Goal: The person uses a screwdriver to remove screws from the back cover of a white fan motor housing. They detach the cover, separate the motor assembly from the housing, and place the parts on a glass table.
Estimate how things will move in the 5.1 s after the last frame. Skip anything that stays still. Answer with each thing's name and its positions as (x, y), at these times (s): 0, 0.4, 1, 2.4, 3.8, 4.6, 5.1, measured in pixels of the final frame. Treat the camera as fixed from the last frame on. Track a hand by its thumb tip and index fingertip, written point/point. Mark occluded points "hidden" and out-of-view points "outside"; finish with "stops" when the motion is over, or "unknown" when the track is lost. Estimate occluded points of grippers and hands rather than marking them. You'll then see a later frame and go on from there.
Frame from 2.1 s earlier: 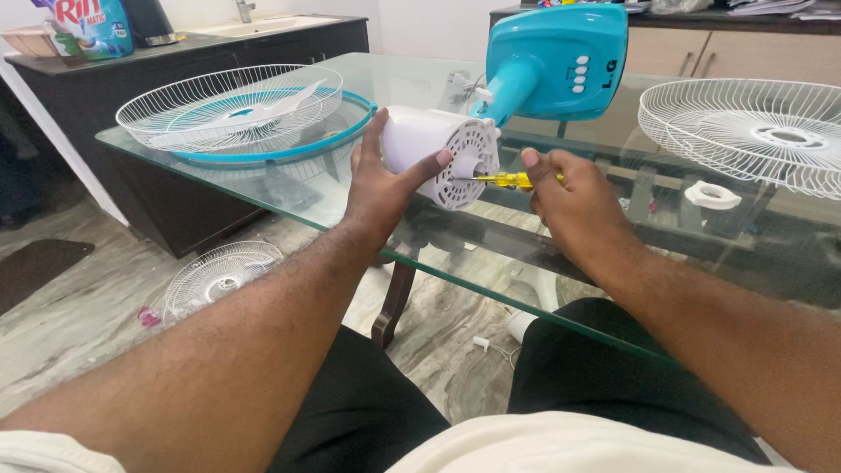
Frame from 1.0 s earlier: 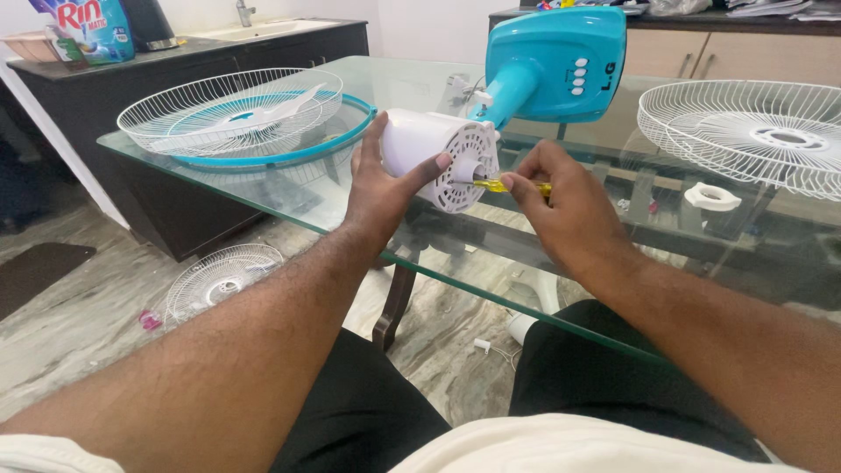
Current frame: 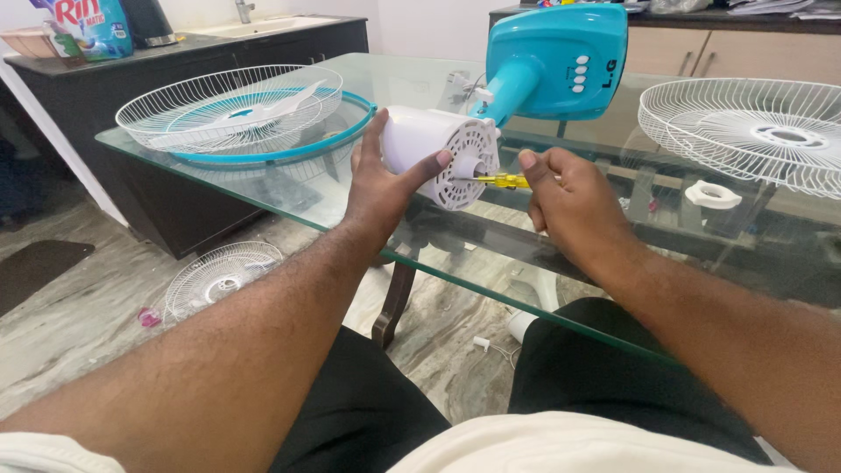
right hand: (525, 158)/(524, 187) (501, 182)/(517, 189) (508, 180)/(520, 183) (496, 190)/(509, 173) (496, 178)/(509, 167) (511, 167)/(522, 185) (503, 177)/(517, 173)

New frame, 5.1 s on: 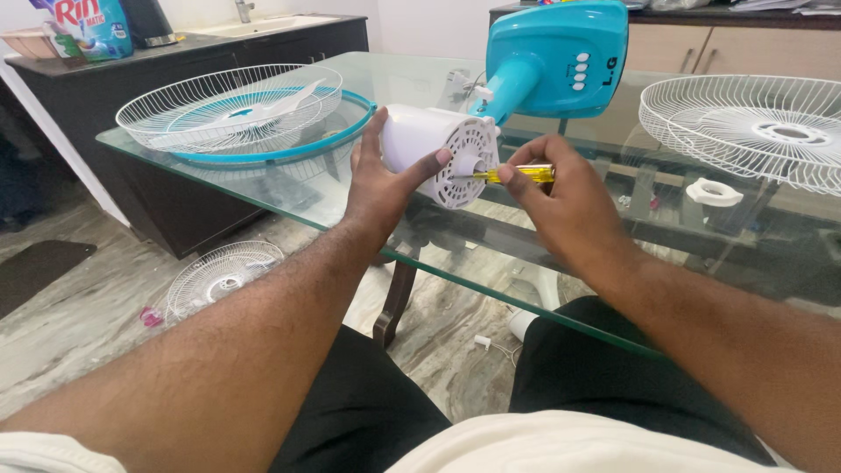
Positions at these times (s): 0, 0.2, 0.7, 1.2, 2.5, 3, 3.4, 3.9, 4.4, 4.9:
right hand: (504, 175)/(518, 172) (509, 173)/(520, 176) (518, 152)/(515, 182) (500, 182)/(507, 167) (510, 165)/(510, 172) (508, 169)/(509, 170) (507, 168)/(507, 170) (506, 171)/(509, 174) (507, 176)/(515, 173) (509, 183)/(518, 176)

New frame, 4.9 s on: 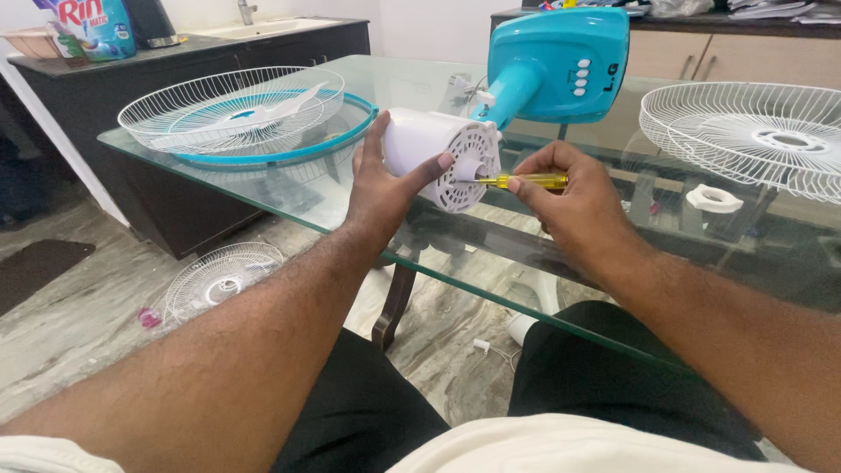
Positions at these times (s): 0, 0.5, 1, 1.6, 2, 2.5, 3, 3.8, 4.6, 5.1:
right hand: (512, 187)/(521, 181) (510, 181)/(521, 174) (509, 185)/(517, 173) (512, 180)/(526, 175) (511, 194)/(516, 183) (516, 170)/(524, 189) (515, 172)/(525, 187) stops

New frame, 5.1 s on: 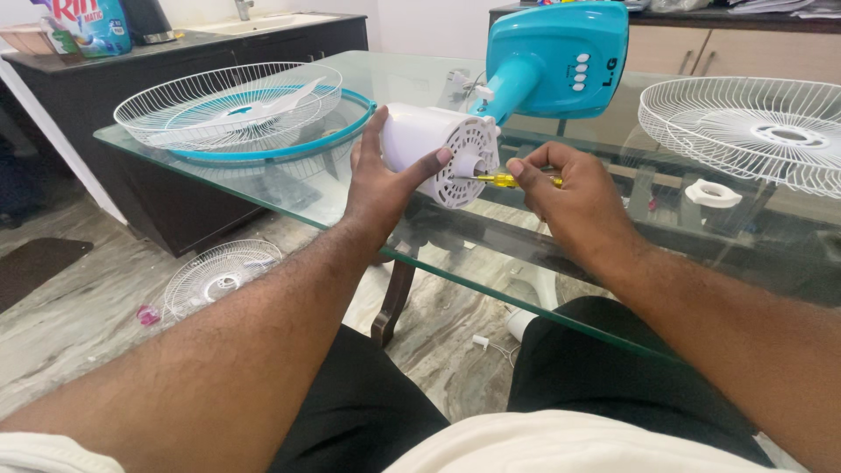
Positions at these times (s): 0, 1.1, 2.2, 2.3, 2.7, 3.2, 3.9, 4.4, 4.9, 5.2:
yellow-handled screwdriver: (507, 180) (510, 177) (505, 190) (506, 187) (509, 180) (504, 184) (488, 202) (492, 215) (488, 223) (505, 153)
right hand: (510, 169)/(516, 181) (499, 186)/(505, 177) (497, 204)/(516, 195) (499, 201)/(518, 193) (499, 193)/(510, 177) (500, 191)/(513, 185) (489, 211)/(488, 201) (483, 206)/(472, 208) (483, 211)/(473, 217) (478, 176)/(484, 174)

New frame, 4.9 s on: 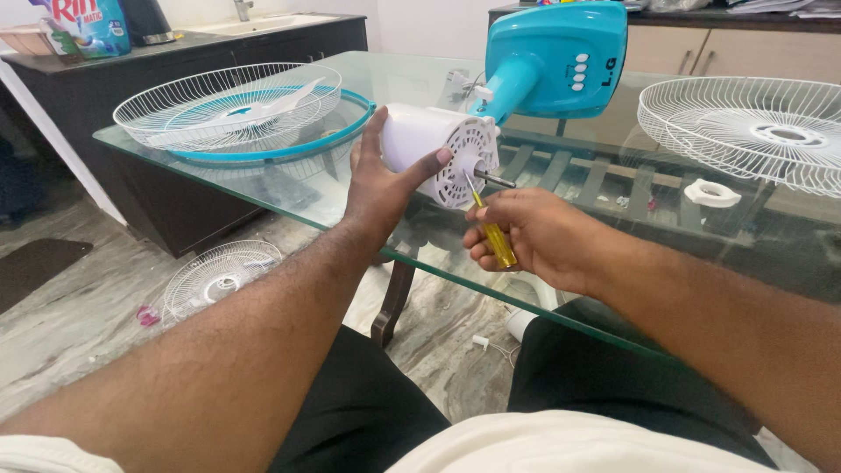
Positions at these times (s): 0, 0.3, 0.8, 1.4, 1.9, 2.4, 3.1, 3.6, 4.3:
yellow-handled screwdriver: (489, 223) (506, 153) (471, 157) (467, 159) (472, 157) (627, 132) (730, 161) (731, 163) (594, 164)
small metal screw: hidden hidden hidden hidden hidden (594, 159) (704, 188) (705, 186) hidden
left hand: (449, 156)/(379, 109) (448, 158)/(380, 112) (450, 160)/(382, 113) (450, 162)/(383, 112) (448, 158)/(382, 111) (448, 159)/(380, 109) (446, 159)/(379, 111) (447, 160)/(380, 112) (427, 145)/(380, 111)
right hand: (483, 211)/(473, 217) (478, 176)/(485, 174) (465, 183)/(471, 178) (462, 186)/(473, 176) (466, 187)/(474, 173) (606, 165)/(612, 165) (716, 190)/(728, 187) (713, 189)/(729, 186) (587, 170)/(585, 172)

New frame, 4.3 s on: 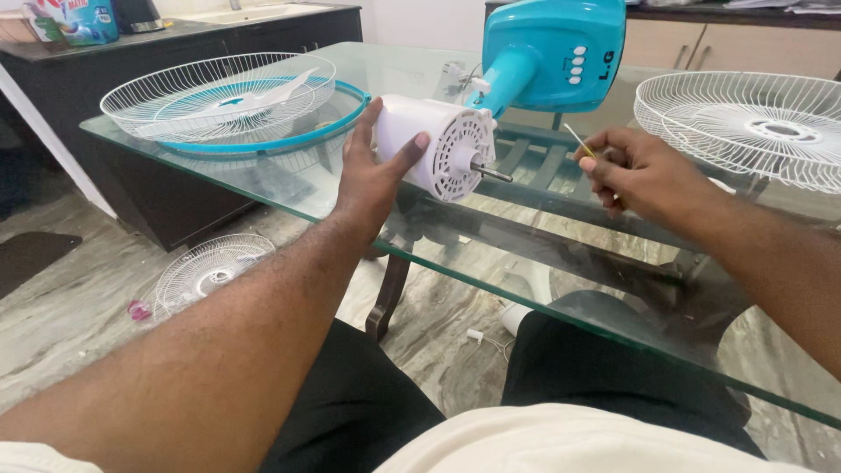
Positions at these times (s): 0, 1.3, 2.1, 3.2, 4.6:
yellow-handled screwdriver: (591, 156) (491, 161) (479, 160) (482, 163) (435, 119)
left hand: (424, 136)/(376, 102) (428, 137)/(401, 100) stops
right hand: (585, 163)/(583, 165) (491, 178)/(479, 157) (482, 168)/(491, 159) (483, 159)/(490, 167) (410, 92)/(411, 88)

